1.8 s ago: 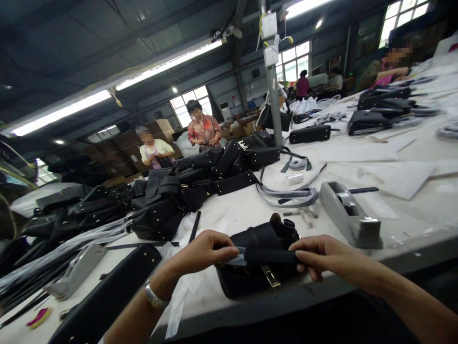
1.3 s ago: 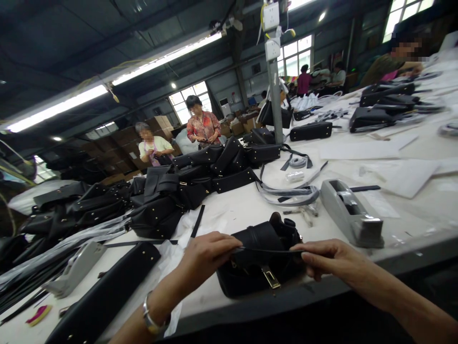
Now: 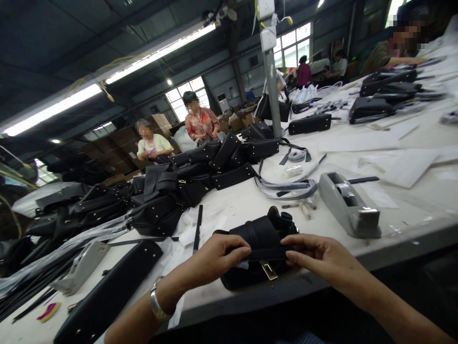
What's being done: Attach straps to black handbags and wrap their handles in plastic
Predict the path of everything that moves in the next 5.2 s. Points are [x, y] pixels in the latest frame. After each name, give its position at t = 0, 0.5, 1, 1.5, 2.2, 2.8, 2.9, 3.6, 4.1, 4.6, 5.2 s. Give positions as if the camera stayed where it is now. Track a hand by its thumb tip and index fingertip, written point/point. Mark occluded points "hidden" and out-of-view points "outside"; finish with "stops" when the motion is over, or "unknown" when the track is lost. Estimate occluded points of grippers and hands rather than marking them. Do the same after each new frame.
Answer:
black handbag with gold clasp: [259, 256] [272, 255] [274, 258] [265, 258] [267, 259] [265, 260] [265, 261] [268, 259] [273, 260] stops
black strap in clear plastic sleeve: [247, 256] [229, 266] [225, 266] [218, 262] [225, 262] [232, 260] [232, 261] [232, 267] [233, 275] [232, 277] [235, 274]
left hand: [251, 250]/[252, 260] [275, 226]/[274, 228] [273, 223]/[266, 228] [270, 222]/[262, 223] [276, 221]/[268, 221] [280, 226]/[276, 233] [280, 225]/[277, 230] [279, 225]/[275, 224] [277, 233]/[278, 222] [287, 232]/[281, 224] [281, 236]/[277, 227]
right hand: [285, 255]/[279, 244] [293, 220]/[280, 209] [285, 231]/[275, 223] [276, 228]/[274, 215] [276, 227]/[276, 218] [276, 228]/[276, 218] [276, 227]/[275, 218] [282, 228]/[278, 219] [284, 226]/[282, 226] [289, 222]/[288, 229] [320, 226]/[316, 221]

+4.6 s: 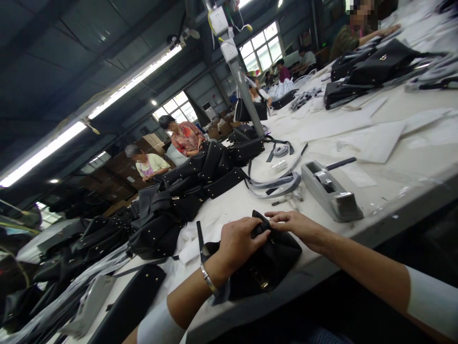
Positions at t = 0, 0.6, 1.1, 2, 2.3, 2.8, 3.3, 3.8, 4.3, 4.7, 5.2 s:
black handbag with gold clasp: [260, 265] [262, 262] [257, 265] [256, 264] [255, 264] [256, 263] [256, 265] [254, 258] [253, 264] [247, 263] [247, 263]
black strap in clear plastic sleeve: [220, 290] [222, 285] [229, 275] [236, 268] [234, 270] [233, 274] [231, 281] [239, 265] [231, 265] [212, 235] [204, 222]
left hand: [268, 233]/[264, 225] [263, 238]/[261, 229] [262, 218]/[257, 226] [273, 226]/[264, 229] [270, 229]/[264, 229] [267, 231]/[264, 227] [268, 234]/[266, 226] [225, 229]/[230, 234] [230, 284]/[233, 265] [185, 249]/[193, 227] [192, 226]/[201, 216]
right hand: [269, 222]/[270, 229] [301, 219]/[298, 215] [269, 227]/[269, 229] [269, 227]/[269, 230] [268, 227]/[268, 231] [269, 229]/[269, 231] [267, 233]/[270, 235] [268, 235]/[259, 225] [234, 250]/[228, 255] [244, 237]/[244, 234] [209, 229]/[213, 228]

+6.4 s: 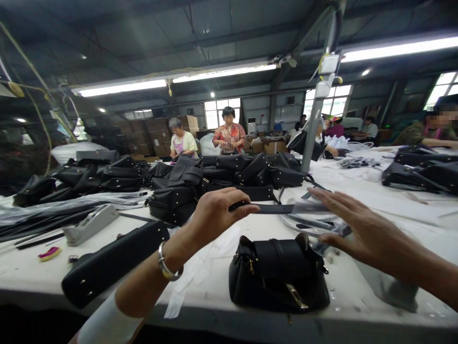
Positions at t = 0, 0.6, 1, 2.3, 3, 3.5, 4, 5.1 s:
black handbag with gold clasp: [278, 275] [278, 275] [279, 270] [271, 274] [278, 276] [281, 278] [279, 286] [277, 286]
black strap in clear plastic sleeve: [293, 208] [294, 216] [344, 228] [331, 251] [336, 251] [341, 222] [345, 232] [343, 236]
left hand: [261, 211]/[254, 207] [277, 206]/[268, 214] [260, 269]/[256, 257] [250, 233]/[249, 220] [276, 245]/[278, 233] [297, 263]/[297, 255] [292, 255]/[290, 242] [298, 253]/[304, 252]
right hand: [313, 230]/[307, 195] [276, 221]/[278, 225] [318, 196]/[315, 204] [278, 238]/[280, 258] [265, 241]/[265, 212] [357, 185]/[321, 179] [297, 238]/[291, 236] [334, 228]/[329, 229]

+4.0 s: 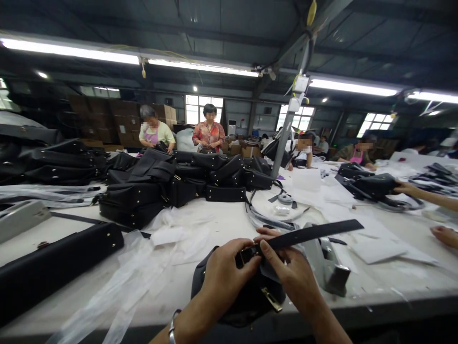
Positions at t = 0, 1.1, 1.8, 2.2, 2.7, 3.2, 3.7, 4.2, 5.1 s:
black strap in clear plastic sleeve: [304, 236] [302, 239] [308, 240] [310, 236] [292, 240] [287, 250] [288, 250] [297, 245] [281, 273]
left hand: [257, 258]/[257, 245] [263, 258]/[268, 256] [262, 261]/[264, 255] [260, 264]/[262, 256] [262, 263]/[267, 256] [262, 263]/[264, 251] [259, 265]/[263, 249] [248, 278]/[247, 256] [243, 271]/[241, 253]
right hand: [263, 242]/[257, 240] [296, 231]/[291, 232] [291, 238]/[285, 236] [273, 246]/[269, 243] [280, 240]/[275, 240] [274, 254]/[268, 250] [267, 260]/[265, 256] [332, 234]/[321, 220] [287, 261]/[307, 281]

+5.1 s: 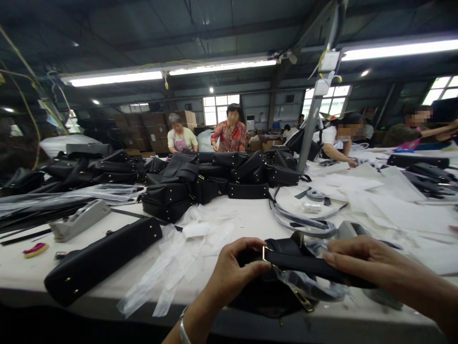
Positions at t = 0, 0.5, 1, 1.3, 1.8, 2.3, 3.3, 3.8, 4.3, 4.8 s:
black handbag with gold clasp: [272, 285] [264, 284] [258, 280] [258, 282] [253, 277] [254, 284] [259, 287] [258, 289] [258, 290] [256, 286]
black strap in clear plastic sleeve: [311, 270] [270, 257] [262, 247] [259, 244] [246, 236] [283, 223] [304, 287] [308, 257] [312, 291] [308, 249]
left hand: [270, 266]/[267, 248] [263, 256]/[262, 248] [221, 241]/[219, 240] [200, 240]/[197, 240] [186, 238]/[184, 237] [242, 257]/[241, 236] [253, 270]/[250, 254] [256, 272]/[248, 254] [252, 272]/[246, 256] [240, 265]/[239, 251]
right hand: [317, 259]/[344, 282] [272, 270]/[269, 263] [270, 253]/[266, 246] [272, 249]/[268, 243] [259, 246]/[249, 224] [291, 168]/[288, 179] [250, 253]/[265, 268] [248, 256]/[263, 271] [248, 252]/[262, 263] [249, 264]/[253, 256]

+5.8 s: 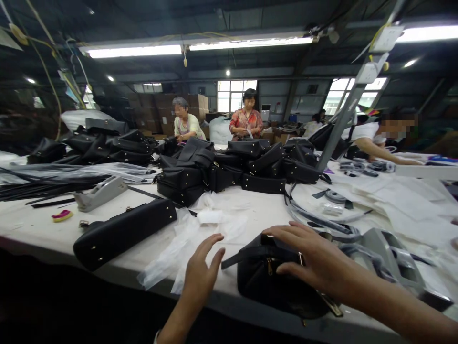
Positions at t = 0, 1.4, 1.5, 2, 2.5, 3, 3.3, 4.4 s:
black handbag with gold clasp: [281, 277] [352, 331] [352, 330] [343, 326] [331, 314] [334, 316] [346, 317] [335, 311]
black strap in clear plastic sleeve: [354, 253] [418, 281] [421, 280] [404, 268] [380, 239] [381, 243] [389, 247] [382, 244]
left hand: [223, 249]/[225, 240] [374, 293]/[352, 291] [373, 294]/[354, 295] [349, 273]/[336, 274] [335, 255]/[324, 247] [332, 256]/[334, 260] [330, 254]/[325, 233] [339, 262]/[338, 246]
right hand: [281, 259]/[268, 235] [416, 265]/[393, 261] [419, 266]/[391, 260] [415, 262]/[371, 252] [337, 265]/[316, 241] [320, 271]/[307, 243] [320, 285]/[290, 263] [302, 274]/[284, 273]

